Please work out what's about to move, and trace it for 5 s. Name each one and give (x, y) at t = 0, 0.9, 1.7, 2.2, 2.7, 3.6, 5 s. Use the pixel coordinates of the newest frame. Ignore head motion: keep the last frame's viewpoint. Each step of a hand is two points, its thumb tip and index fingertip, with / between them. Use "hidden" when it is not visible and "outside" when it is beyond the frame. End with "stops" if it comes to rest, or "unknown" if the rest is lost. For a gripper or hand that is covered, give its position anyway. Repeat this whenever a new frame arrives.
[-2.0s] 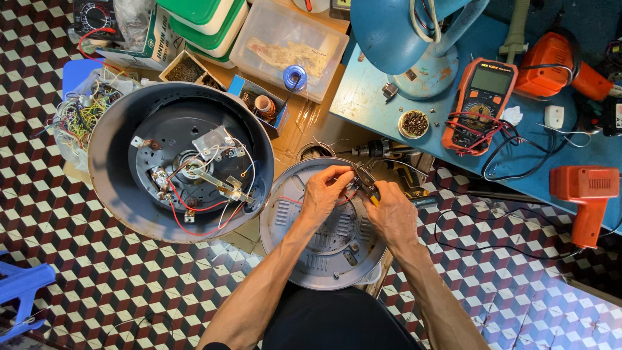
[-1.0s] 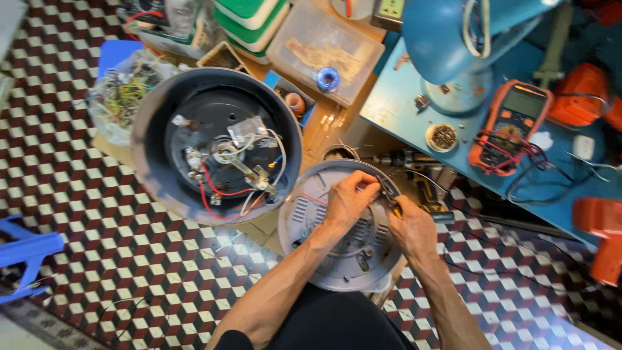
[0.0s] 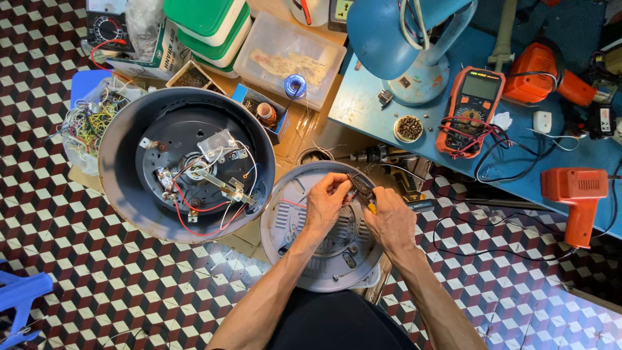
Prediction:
yellow-handled pliers: (367, 195) (367, 199) (371, 198) (379, 204) (453, 198) (390, 223) hidden
left hand: (349, 182)/(351, 181) (347, 186)/(349, 182) (354, 185)/(356, 184) (361, 186)/(361, 187) (357, 204)/(364, 198) (311, 199)/(325, 197) (329, 185)/(324, 171)
right hand: (364, 204)/(375, 195) (364, 205)/(374, 198) (371, 205)/(382, 201) (378, 209)/(386, 210) (436, 199)/(432, 218) (386, 232)/(392, 242) (387, 223)/(391, 225)

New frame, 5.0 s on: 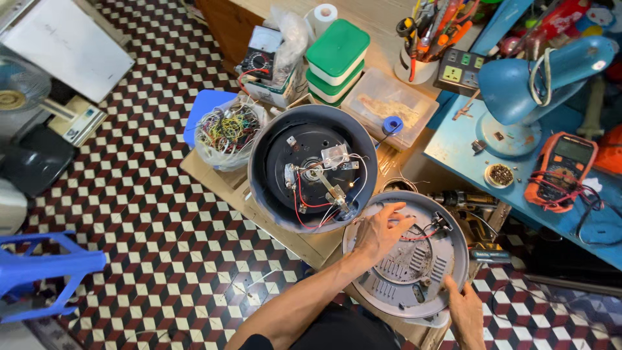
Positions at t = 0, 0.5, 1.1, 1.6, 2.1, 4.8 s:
left hand: (408, 221)/(402, 209) (367, 239)/(375, 232) (389, 237)/(397, 234) (418, 175)/(421, 161) (394, 74)/(398, 63) outside
right hand: (449, 278)/(449, 282) (497, 316)/(512, 312) (499, 296)/(498, 286) (460, 260)/(480, 248) (436, 246)/(455, 240) (404, 286)/(416, 282)

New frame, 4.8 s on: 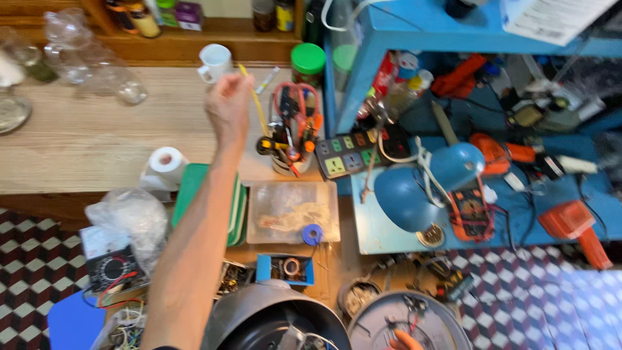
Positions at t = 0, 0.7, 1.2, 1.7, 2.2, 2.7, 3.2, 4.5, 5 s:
thin yellow sleeve tube: (255, 99) (442, 244) (420, 337) (401, 321) (429, 287) (417, 268) (409, 264) (318, 268) (304, 316)
left hand: (248, 78)/(243, 81) (379, 238)/(379, 205) (420, 346)/(416, 340) (399, 335)/(396, 324) (424, 298)/(423, 293) (418, 278)/(414, 273) (410, 273)/(405, 271) (321, 279)/(324, 271) (312, 296)/(316, 286)
right hand: (391, 338)/(395, 322) (491, 349)/(486, 329) (446, 313)/(439, 303) (431, 317)/(423, 308) (547, 269)/(535, 257) (481, 211)/(467, 205) (439, 229)/(425, 226) (296, 163)/(299, 145) (321, 222)/(315, 210)

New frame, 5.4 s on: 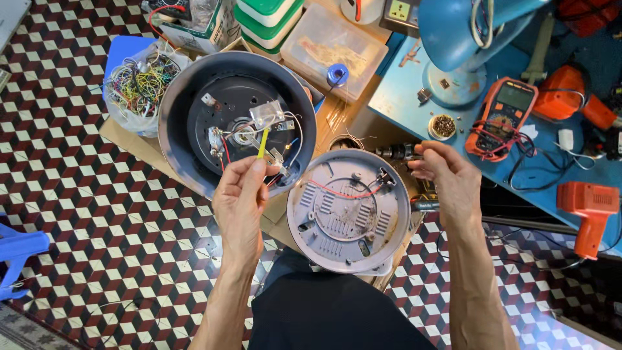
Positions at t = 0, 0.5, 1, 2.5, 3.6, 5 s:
thin yellow sleeve tube: (261, 151) (282, 186) (302, 202) (421, 260) (171, 331) (195, 290)
thin white sleeve tube: (221, 239) (221, 239) (221, 239) (221, 239) (221, 239) (210, 261)
left hand: (258, 164)/(263, 161) (278, 198)/(283, 195) (299, 211)/(302, 208) (430, 251)/(439, 256) (137, 320)/(143, 319) (191, 272)/(194, 266)
right hand: (430, 151)/(423, 145) (411, 221)/(402, 214) (421, 231)/(412, 222) (394, 217)/(347, 219) (284, 260)/(282, 258) (215, 270)/(216, 271)

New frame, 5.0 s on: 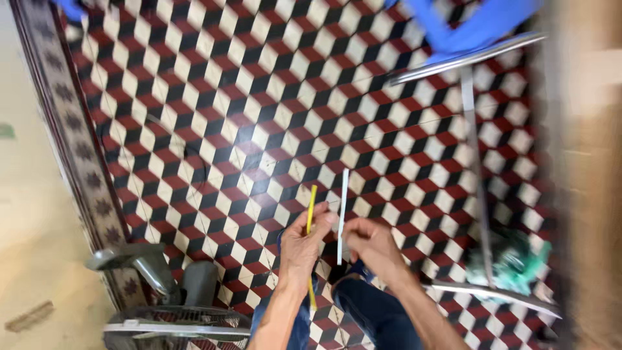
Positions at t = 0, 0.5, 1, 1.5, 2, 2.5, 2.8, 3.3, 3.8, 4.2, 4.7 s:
thin yellow sleeve tube: (310, 243) outside hidden hidden hidden hidden hidden hidden outside outside outside
thin white sleeve tube: (343, 216) hidden hidden hidden hidden hidden hidden hidden hidden hidden outside
left hand: (329, 218)/(327, 207) outside unknown
right hand: (343, 234)/(341, 236) outside unknown

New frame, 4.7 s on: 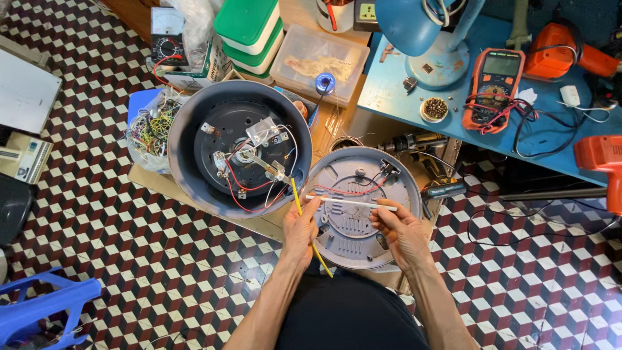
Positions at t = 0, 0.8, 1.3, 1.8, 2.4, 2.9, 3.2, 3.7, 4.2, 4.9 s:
thin yellow sleeve tube: (304, 226) (330, 185) (328, 197) (328, 200) (322, 203) (311, 206) (310, 207) (306, 207) (305, 202) (307, 201)
left hand: (315, 199)/(316, 198) (348, 183)/(341, 182) (343, 203)/(342, 206) (345, 206)/(345, 209) (337, 201)/(342, 208) (332, 212)/(329, 205) (328, 207)/(327, 206) (325, 210)/(325, 210) (324, 201)/(324, 202) (325, 201)/(324, 201)
right hand: (385, 211)/(380, 204) (375, 188)/(371, 191) (371, 188)/(365, 192) (371, 188)/(365, 191) (369, 189)/(364, 191) (370, 188)/(364, 191) (370, 188)/(364, 190) stops

